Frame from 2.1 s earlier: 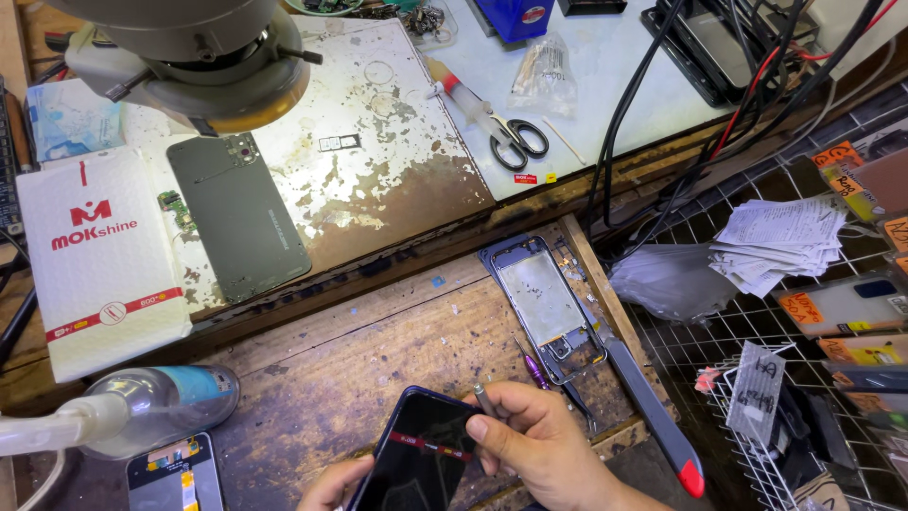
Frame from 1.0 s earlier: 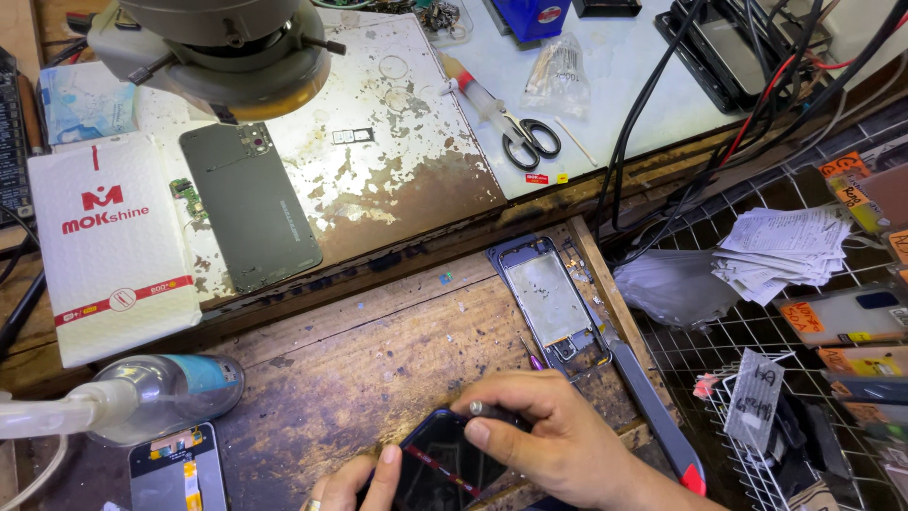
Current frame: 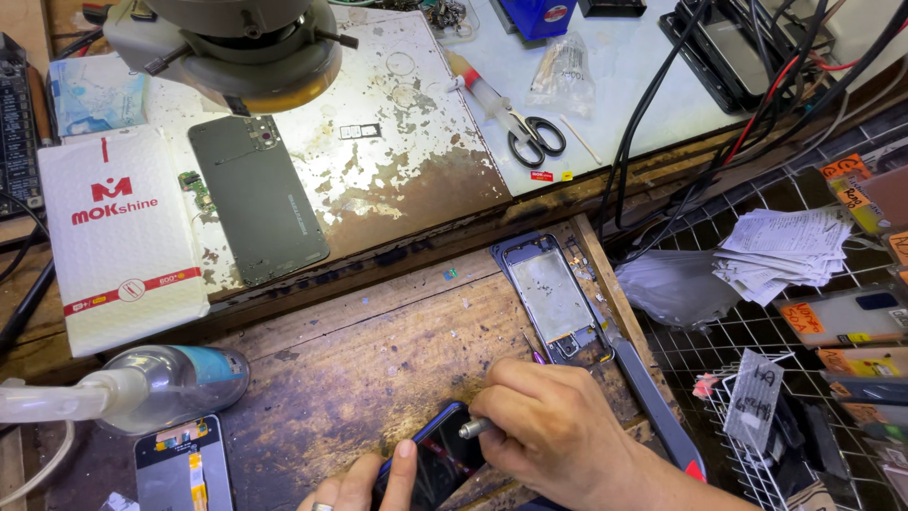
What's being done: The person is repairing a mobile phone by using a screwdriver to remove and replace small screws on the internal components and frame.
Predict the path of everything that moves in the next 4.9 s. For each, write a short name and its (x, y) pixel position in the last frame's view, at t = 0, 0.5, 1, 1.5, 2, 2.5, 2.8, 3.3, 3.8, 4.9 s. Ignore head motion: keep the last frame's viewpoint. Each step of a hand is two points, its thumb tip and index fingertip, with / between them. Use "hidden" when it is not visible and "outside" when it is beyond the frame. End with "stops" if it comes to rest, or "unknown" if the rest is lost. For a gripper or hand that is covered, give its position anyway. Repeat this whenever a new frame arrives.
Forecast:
blue-edged smartphone with back cover removed: (430, 466) (428, 463) (416, 463) (400, 420) (403, 405) (405, 403) (392, 410) stops
silver precision screwdriver: (474, 429) (535, 350) (498, 393) (488, 374) (488, 360) (485, 364) (464, 388) (430, 426) stops
left hand: (394, 477)/(404, 442) (390, 465)/(390, 421) (387, 499)/(423, 471) (378, 453)/(347, 401) (392, 463)/(360, 374) (388, 463)/(344, 386) (364, 485)/(344, 424) (359, 495)/(365, 437) (359, 502)/(361, 436) (348, 499)/(350, 441)
right hand: (486, 433)/(485, 413) (508, 386)/(518, 374) (474, 419)/(461, 413) (468, 392)/(457, 354) (465, 379)/(456, 353) (463, 381)/(461, 342) (453, 398)/(448, 370) (424, 438)/(414, 417) (426, 432)/(419, 415) (422, 443)/(417, 423)

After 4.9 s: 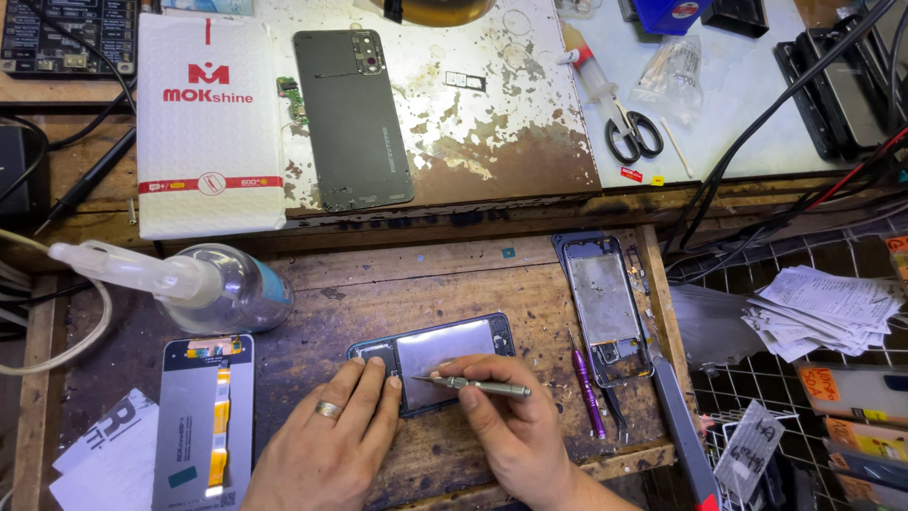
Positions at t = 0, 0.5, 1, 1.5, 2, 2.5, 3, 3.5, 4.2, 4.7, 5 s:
silver precision screwdriver: (477, 385) (459, 412) (457, 414) (458, 411) (460, 406) (478, 383) (551, 382) (769, 362) (751, 394) (702, 388) (581, 370)
left hand: (375, 435)/(387, 381) (395, 428)/(382, 375) (390, 440)/(391, 393) (390, 439)/(390, 393) (391, 443)/(392, 392) (395, 437)/(388, 388) (387, 429)/(378, 367) (396, 411)/(383, 364) (594, 279)/(587, 284) (546, 370)/(535, 364) (400, 449)/(399, 434)
right hand: (464, 397)/(462, 377) (437, 416)/(447, 397) (435, 415)/(444, 397) (436, 413)/(444, 394) (439, 411)/(446, 391) (459, 395)/(462, 375) (532, 385)/(539, 369) (739, 357)/(761, 343) (732, 404)/(820, 370) (688, 393)/(768, 356) (579, 387)/(629, 326)

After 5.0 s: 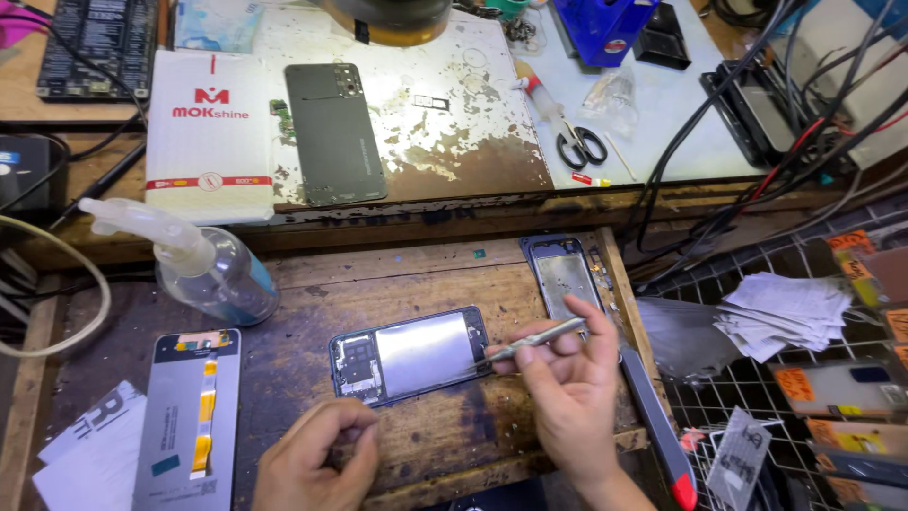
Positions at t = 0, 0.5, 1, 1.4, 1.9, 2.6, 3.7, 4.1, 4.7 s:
silver precision screwdriver: (533, 341) (491, 399) (480, 419) (482, 420) (479, 425) (388, 322) hidden hidden hidden
left hand: (376, 430)/(375, 415) (397, 456)/(396, 435) (390, 463)/(387, 441) (390, 464)/(389, 443) (395, 469)/(390, 450) (347, 365)/(362, 330) (370, 413)/(341, 335) (369, 414)/(349, 352) (369, 415)/(351, 353)
right hand: (532, 355)/(570, 299) (486, 419)/(540, 343) (472, 436)/(526, 356) (478, 437)/(534, 358) (470, 443)/(525, 367) (387, 335)/(397, 286) (358, 330)/(379, 317) stops

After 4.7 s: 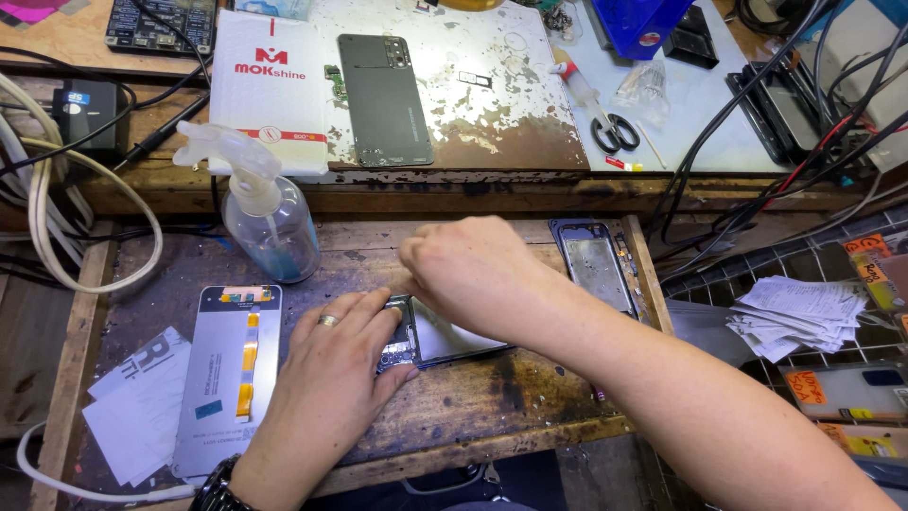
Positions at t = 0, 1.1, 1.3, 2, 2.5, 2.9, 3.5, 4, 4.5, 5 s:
silver precision screwdriver: hidden (682, 243) (669, 257) (628, 254) (534, 376) (521, 393) (536, 392) (526, 397) (518, 378) (486, 368)
left hand: (410, 370)/(395, 310) (407, 371)/(383, 307) (398, 359)/(377, 302) (383, 368)/(372, 339) (476, 435)/(487, 427) (467, 438)/(475, 439) (443, 434)/(455, 433) (446, 435)/(451, 434) (444, 434)/(441, 428) (431, 403)/(426, 391)
right hand: (406, 285)/(429, 272) (675, 246)/(700, 206) (643, 281)/(637, 275) (606, 288)/(610, 288) (498, 425)/(497, 414) (486, 440)/(477, 425) (521, 413)/(596, 321) (513, 422)/(583, 331) (508, 400)/(563, 321) (476, 398)/(521, 322)

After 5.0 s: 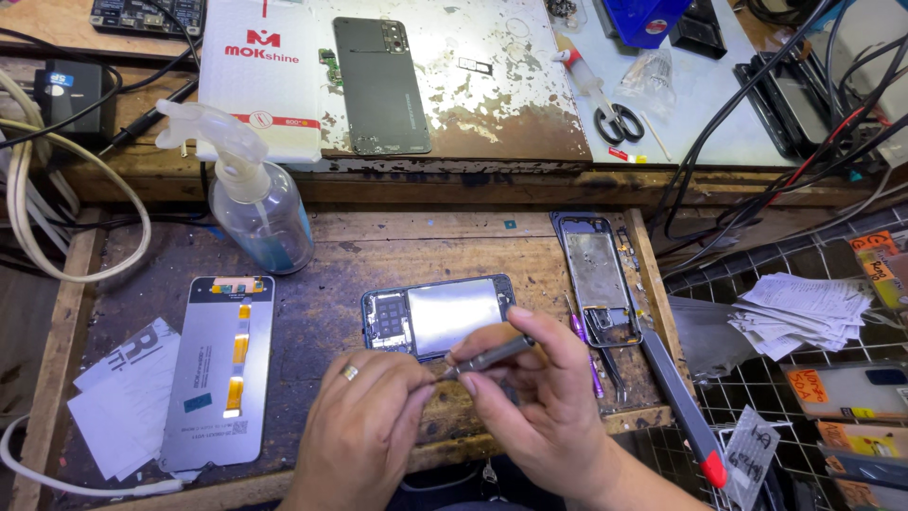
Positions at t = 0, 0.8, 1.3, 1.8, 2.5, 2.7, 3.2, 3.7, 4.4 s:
silver precision screwdriver: (482, 359) (488, 369) (490, 371) (450, 303) (436, 302) (428, 309) (406, 305) hidden hidden
left hand: (427, 394)/(422, 382) (431, 406)/(416, 397) (434, 405)/(418, 396) (399, 347)/(410, 323) (382, 350)/(405, 315) (382, 347)/(401, 310) (402, 368)/(386, 300) (402, 369)/(391, 305) (389, 368)/(402, 332)
right hand: (472, 389)/(518, 312) (480, 395)/(527, 315) (479, 396)/(523, 322) (442, 325)/(466, 258) (429, 319)/(441, 272) (425, 325)/(425, 288) (410, 320)/(428, 303) (401, 314)/(423, 299) (412, 315)/(428, 295)

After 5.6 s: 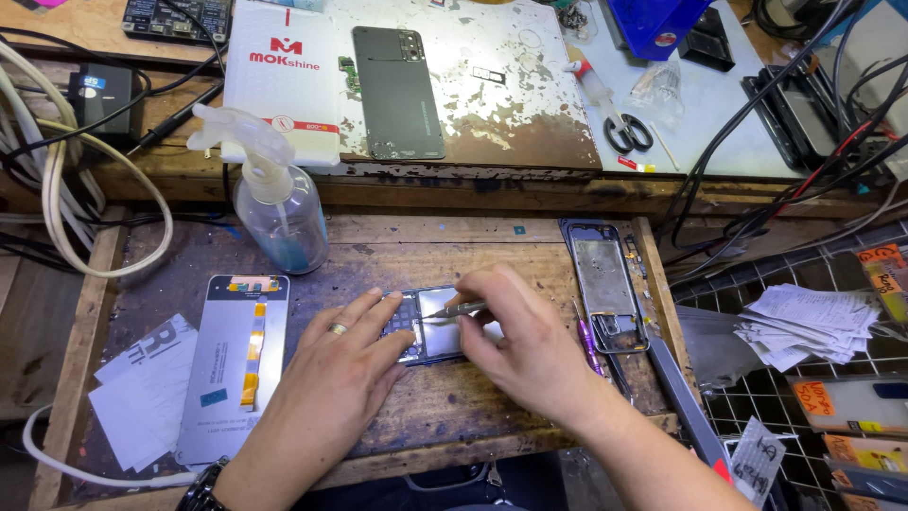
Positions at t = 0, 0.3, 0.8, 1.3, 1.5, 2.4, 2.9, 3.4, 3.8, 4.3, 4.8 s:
silver precision screwdriver: (455, 311) (454, 311) (453, 311) (512, 327) (649, 318) (634, 265) (632, 260) (553, 383) (577, 363) (568, 375) (551, 377)
left hand: (400, 372)/(408, 337) (399, 374)/(405, 338) (398, 375)/(403, 338) (454, 343)/(447, 327) (496, 332)/(493, 328) (530, 339)/(520, 339) (514, 375)/(511, 356) (516, 412)/(517, 390) (489, 420)/(489, 419) (493, 428)/(492, 421) (483, 418)/(479, 412)
right hand: (464, 324)/(466, 291) (454, 323)/(471, 286) (451, 324)/(469, 285) (506, 347)/(544, 304) (629, 329)/(681, 297) (623, 278)/(617, 230) (618, 280)/(617, 234) (529, 392)/(515, 335) (561, 361)/(595, 297) (555, 375)/(604, 317) (531, 402)/(579, 331)

